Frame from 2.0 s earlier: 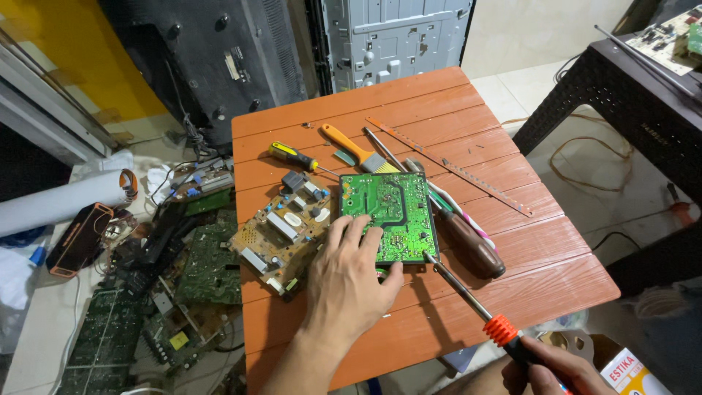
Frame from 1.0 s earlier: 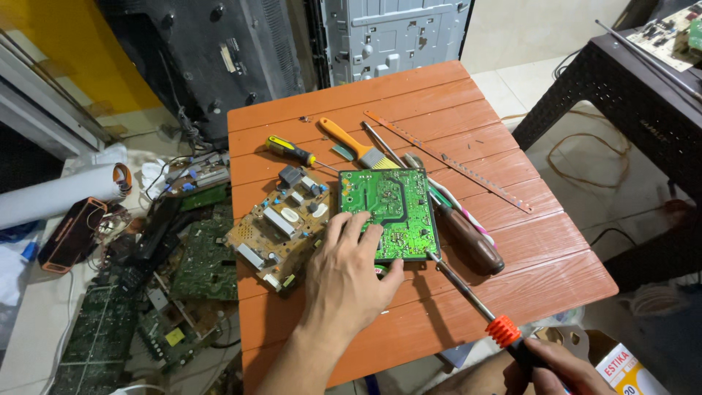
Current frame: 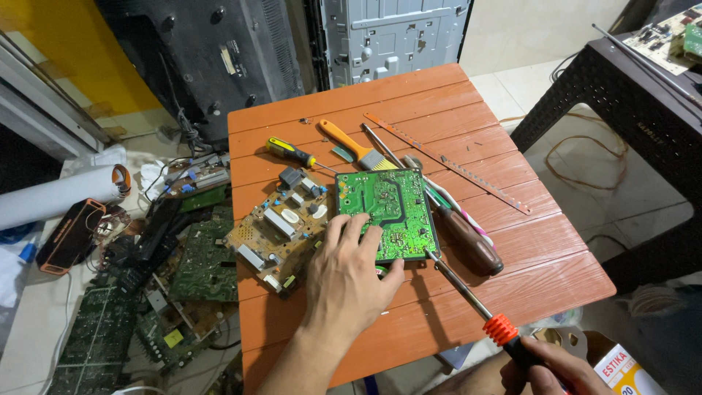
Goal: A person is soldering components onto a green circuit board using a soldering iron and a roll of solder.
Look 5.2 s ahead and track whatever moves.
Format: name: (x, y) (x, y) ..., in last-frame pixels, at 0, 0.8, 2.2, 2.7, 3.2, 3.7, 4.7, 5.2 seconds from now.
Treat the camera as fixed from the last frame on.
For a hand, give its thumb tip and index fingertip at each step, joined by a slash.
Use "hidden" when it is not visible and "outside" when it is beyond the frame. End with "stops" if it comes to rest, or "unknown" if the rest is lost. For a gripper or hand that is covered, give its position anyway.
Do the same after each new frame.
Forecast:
orange and black soldering iron: (499, 328) (498, 326) (492, 327) (491, 329) (495, 329) (496, 325) (488, 317) (489, 319)
right hand: (539, 370)/(529, 336) (541, 362)/(525, 333) (524, 370)/(517, 334) (524, 371)/(516, 330) (531, 369)/(519, 333) (530, 364)/(521, 332) (520, 357)/(512, 326) (521, 357)/(512, 325)

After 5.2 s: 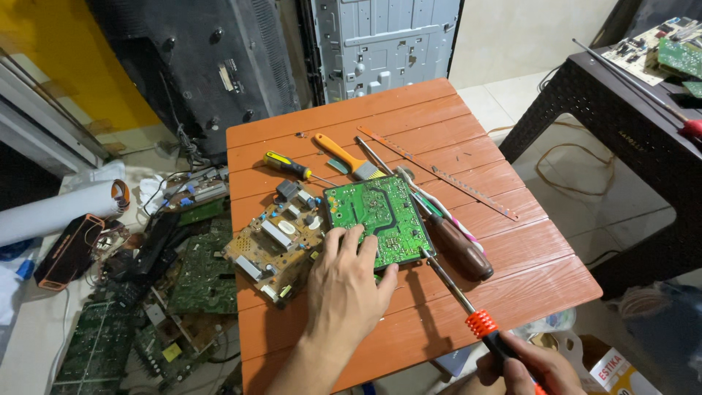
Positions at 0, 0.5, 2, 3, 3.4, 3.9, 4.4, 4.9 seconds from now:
green and white solder spool: hidden hidden (383, 211) (399, 243) stops
left hand: (394, 264)/(372, 242) (395, 264)/(373, 243) (395, 223)/(385, 217) (392, 253)/(402, 234) (395, 255)/(401, 239) (392, 255)/(399, 239) stops
right hand: (512, 360)/(503, 329) (502, 371)/(492, 335) (488, 367)/(488, 337) (492, 376)/(480, 335) (491, 374)/(484, 332) (495, 375)/(485, 333) (492, 377)/(483, 333) (487, 375)/(482, 336)

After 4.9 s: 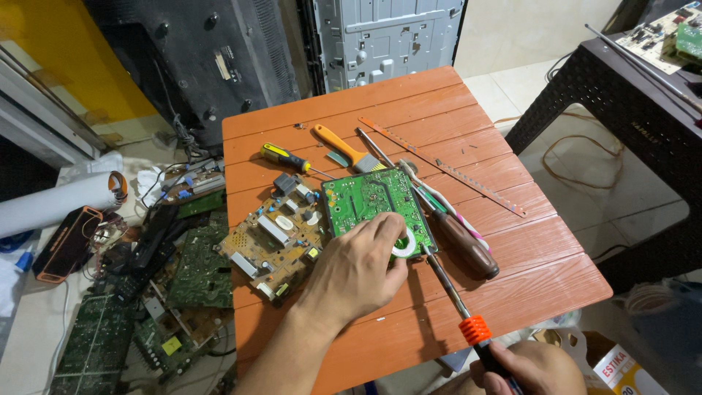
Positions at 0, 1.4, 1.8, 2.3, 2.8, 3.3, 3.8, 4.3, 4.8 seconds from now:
right hand: (491, 376)/(486, 336) (503, 370)/(500, 328) (499, 371)/(490, 332) (495, 378)/(484, 335) (497, 375)/(488, 332) (501, 379)/(495, 336) (498, 378)/(492, 337) (497, 378)/(492, 336) (507, 382)/(500, 337)

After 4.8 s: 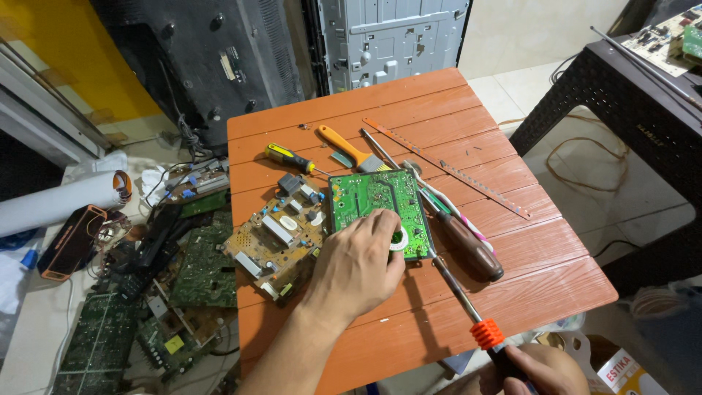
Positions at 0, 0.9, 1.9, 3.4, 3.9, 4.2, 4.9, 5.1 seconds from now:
orange and black soldering iron: (487, 334) (484, 335) (486, 334) (498, 301) (441, 239) (449, 234) (473, 255) (493, 285)
green and white solder spool: (395, 237) (393, 238) (393, 237) (401, 248) (400, 262) (405, 271) (374, 249) (354, 223)
left hand: (395, 248)/(393, 235) (392, 247)/(391, 237) (392, 247)/(391, 236) (401, 257)/(406, 232) (403, 276)/(404, 245) (409, 287)/(410, 248) (399, 276)/(379, 235) (375, 241)/(356, 207)
right hand: (511, 384)/(503, 339) (511, 382)/(506, 346) (514, 380)/(506, 339) (534, 355)/(518, 312) (438, 276)/(441, 267) (438, 280)/(453, 258) (470, 294)/(482, 277) (502, 342)/(508, 309)

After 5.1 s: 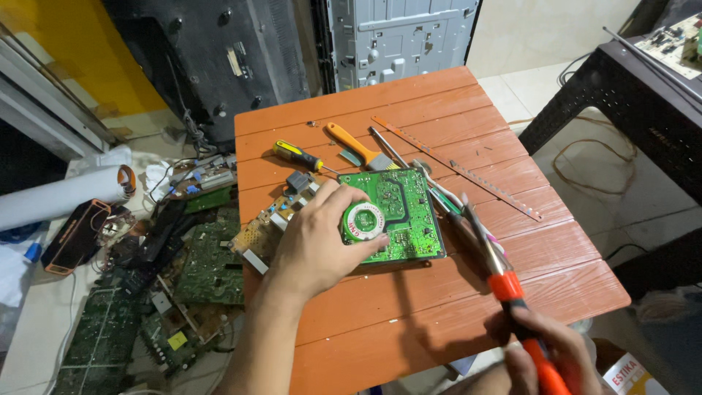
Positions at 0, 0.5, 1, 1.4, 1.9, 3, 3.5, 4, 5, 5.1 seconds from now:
orange and black soldering iron: (506, 287) (508, 326) (503, 321) (502, 320) (502, 320) (499, 322) (495, 326) (500, 323) (510, 317) (512, 313)
green and white solder spool: (364, 223) (378, 228) (379, 228) (378, 228) (379, 229) (380, 231) (383, 233) stops
left hand: (385, 242)/(366, 207) (392, 244)/(388, 200) (392, 244)/(388, 204) (392, 244)/(387, 204) (393, 245)/(385, 203) (394, 248)/(388, 207) (394, 249)/(391, 211) (395, 248)/(391, 210) stops
right hand: (515, 346)/(521, 313) (554, 375)/(534, 327) (547, 370)/(530, 323) (545, 364)/(527, 324) (545, 362)/(527, 324) (536, 363)/(527, 322) (522, 361)/(517, 332) unknown

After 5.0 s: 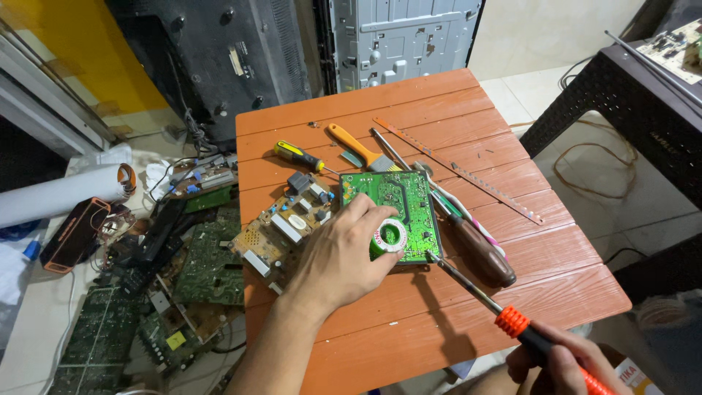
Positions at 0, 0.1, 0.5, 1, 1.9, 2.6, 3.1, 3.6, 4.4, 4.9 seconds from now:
orange and black soldering iron: (511, 321) (513, 318) (511, 319) (507, 325) (537, 301) (492, 292) (509, 312) stops
green and white solder spool: (388, 237) (389, 236) (389, 234) (388, 235) (497, 232) (497, 232) (377, 241) (376, 239) stops
left hand: (400, 254)/(394, 214) (401, 254)/(394, 213) (401, 251)/(393, 212) (400, 252)/(392, 211) (532, 355)/(530, 333) (403, 287)/(382, 232) (387, 257)/(390, 212) (386, 255)/(389, 210) (385, 250)/(385, 211) (390, 250)/(385, 213)
right hand: (557, 351)/(532, 323) (561, 342)/(531, 319) (560, 347)/(533, 316) (549, 360)/(530, 327) (525, 360)/(540, 328) (521, 323)/(511, 297) (545, 334)/(525, 307) stops

